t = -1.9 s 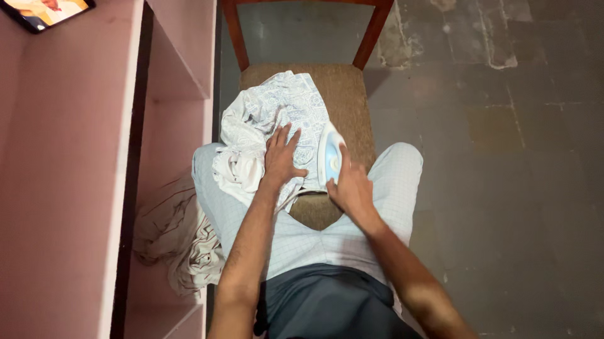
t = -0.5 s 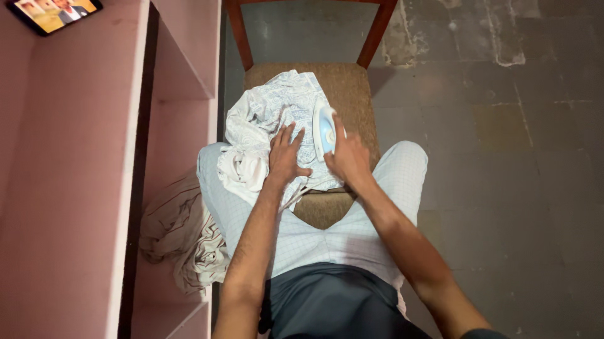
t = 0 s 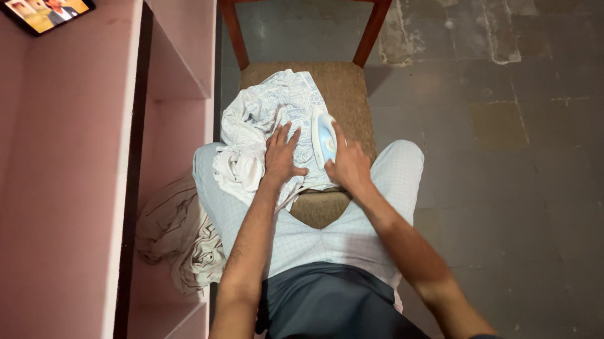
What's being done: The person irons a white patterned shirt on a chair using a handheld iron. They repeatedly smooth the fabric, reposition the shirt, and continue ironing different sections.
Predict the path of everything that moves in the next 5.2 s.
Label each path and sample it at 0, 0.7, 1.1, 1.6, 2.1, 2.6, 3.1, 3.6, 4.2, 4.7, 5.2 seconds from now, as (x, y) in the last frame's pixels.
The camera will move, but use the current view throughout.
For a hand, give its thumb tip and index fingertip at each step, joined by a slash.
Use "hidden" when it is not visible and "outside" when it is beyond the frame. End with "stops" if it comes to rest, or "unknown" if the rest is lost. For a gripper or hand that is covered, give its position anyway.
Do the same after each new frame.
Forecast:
white and blue iron: (324, 139) (333, 158) (320, 122) (329, 156) (320, 125) (333, 161) (349, 151) (357, 133) (311, 103) (319, 141) (315, 110)
white patterned shirt: (272, 133) (272, 134) (272, 134) (270, 135) (272, 134) (270, 134) (270, 135) (274, 142) (271, 147) stops
left hand: (305, 174)/(298, 129) (305, 174)/(299, 130) (306, 175)/(299, 129) (306, 174)/(299, 129) (305, 174)/(303, 134) (307, 172)/(307, 137) (313, 168)/(308, 143) (319, 192)/(329, 170) (317, 187)/(323, 176) (322, 196)/(322, 180) (321, 191)/(323, 181)
right hand: (329, 162)/(338, 119) (338, 179)/(347, 143) (328, 140)/(331, 100) (339, 173)/(339, 133) (326, 143)/(330, 103) (342, 175)/(342, 137) (348, 165)/(376, 143) (352, 163)/(383, 134) (315, 125)/(323, 91) (325, 166)/(331, 126) (327, 130)/(328, 92)

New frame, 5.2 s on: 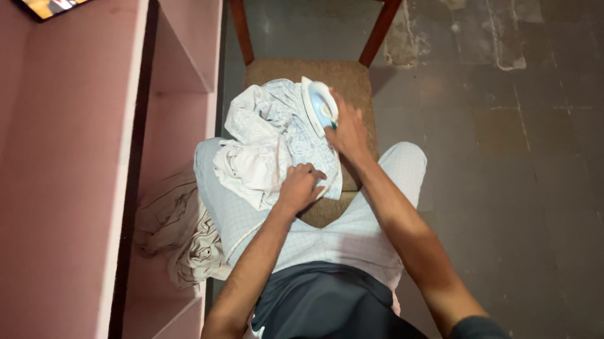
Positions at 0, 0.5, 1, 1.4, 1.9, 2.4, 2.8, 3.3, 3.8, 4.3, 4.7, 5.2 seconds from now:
white and blue iron: (319, 106) (318, 121) (319, 121) (318, 115) (314, 107) (317, 109) (319, 105) (326, 127) (319, 115) (318, 107) (319, 117) (318, 109)
right hand: (330, 128)/(333, 89) (330, 145)/(334, 108) (326, 143)/(332, 109) (325, 138)/(329, 98) (316, 132)/(325, 91) (319, 133)/(330, 92) (324, 129)/(332, 89) (330, 151)/(339, 111) (323, 141)/(331, 100) (322, 131)/(331, 89) (325, 143)/(331, 100) (321, 132)/(329, 88)

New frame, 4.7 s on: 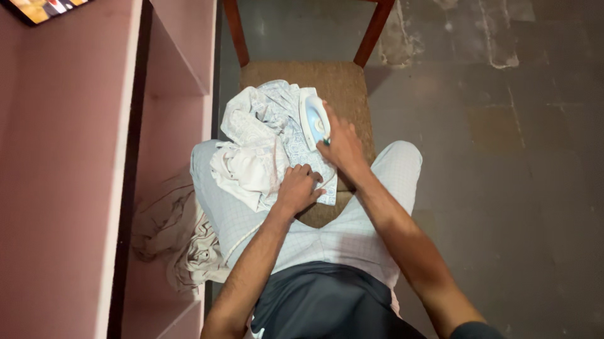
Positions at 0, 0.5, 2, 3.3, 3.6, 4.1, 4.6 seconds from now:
white and blue iron: (314, 120) (313, 112) (316, 112) (328, 145) (320, 117) (322, 113) (330, 151)
left hand: (323, 192)/(320, 182) (324, 192)/(319, 179) (325, 190)/(320, 179) (324, 191)/(320, 182) (325, 190)/(321, 180) (330, 186)/(317, 161) (331, 189)/(317, 167)
right hand: (320, 145)/(327, 102) (317, 134)/(324, 90) (326, 129)/(326, 96) (339, 162)/(338, 128) (326, 135)/(327, 108) (322, 136)/(331, 99) (330, 182)/(341, 143)

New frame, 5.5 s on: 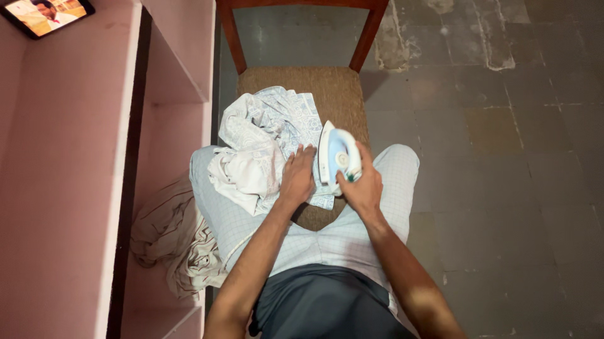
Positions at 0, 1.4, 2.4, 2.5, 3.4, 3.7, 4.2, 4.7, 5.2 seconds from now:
white and blue iron: (337, 158) (341, 141) (323, 149) (327, 153) (326, 155) (316, 125) (324, 157) (314, 121) (326, 162)
white patterned shirt: (267, 149) (269, 136) (265, 137) stops
left hand: (306, 170)/(313, 146) (315, 179)/(323, 171) (303, 168)/(302, 153) (304, 169)/(303, 154) (305, 173)/(305, 154) (304, 172)/(306, 154) (302, 173)/(300, 146) (302, 172)/(299, 145) (303, 156)/(305, 131)
right hand: (337, 171)/(358, 140) (339, 166)/(353, 137) (330, 171)/(332, 137) (334, 174)/(335, 141) (330, 182)/(334, 144) (321, 148)/(324, 110) (328, 184)/(333, 146) (319, 143)/(322, 103) (334, 188)/(336, 150)

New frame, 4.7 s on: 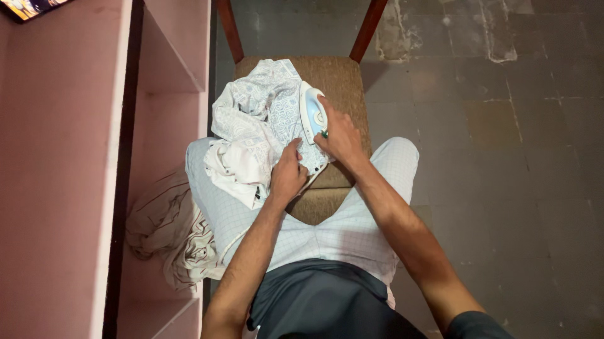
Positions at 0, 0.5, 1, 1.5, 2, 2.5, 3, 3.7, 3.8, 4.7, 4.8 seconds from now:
white and blue iron: (313, 114) (325, 157) (317, 117) (330, 156) (313, 122) (331, 153) (330, 149) (330, 160) (328, 156) (336, 156) (345, 150)
left hand: (300, 167)/(297, 139) (301, 151)/(304, 124) (309, 162)/(291, 124) (303, 170)/(294, 111) (302, 169)/(294, 107) (314, 139)/(308, 108) (309, 158)/(297, 101) (308, 166)/(300, 98) (307, 166)/(300, 98) (312, 164)/(311, 130) (314, 169)/(315, 136)
right hand: (318, 138)/(321, 96) (333, 184)/(335, 145) (326, 139)/(324, 98) (335, 183)/(338, 141) (320, 144)/(318, 102) (335, 180)/(338, 139) (339, 168)/(341, 132) (342, 177)/(339, 141) (338, 172)/(336, 136) (343, 170)/(356, 137) (355, 160)/(372, 136)

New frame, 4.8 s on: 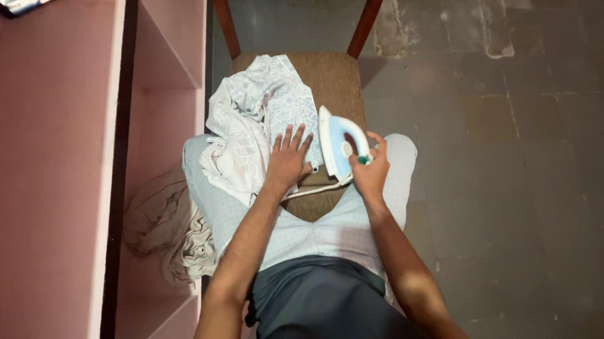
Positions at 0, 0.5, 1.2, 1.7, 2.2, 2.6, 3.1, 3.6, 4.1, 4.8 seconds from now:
white and blue iron: (342, 146) (349, 128) (304, 101) (324, 146) (310, 102) (317, 123) (311, 111) (313, 127) (306, 112) (321, 150)
left hand: (311, 166)/(312, 132) (312, 182)/(317, 156) (312, 183)/(308, 169) (313, 187)/(309, 175) (313, 186)/(308, 173) (312, 186)/(309, 174) (312, 185)/(308, 173) (313, 187)/(309, 175) (311, 189)/(307, 179) (312, 187)/(306, 181)
right hand: (352, 156)/(369, 132) (353, 146)/(371, 123) (307, 108)/(316, 84) (329, 174)/(340, 134) (313, 128)/(329, 90) (322, 152)/(333, 117) (323, 141)/(331, 103) (325, 158)/(332, 122) (314, 148)/(326, 101) (331, 177)/(341, 145)

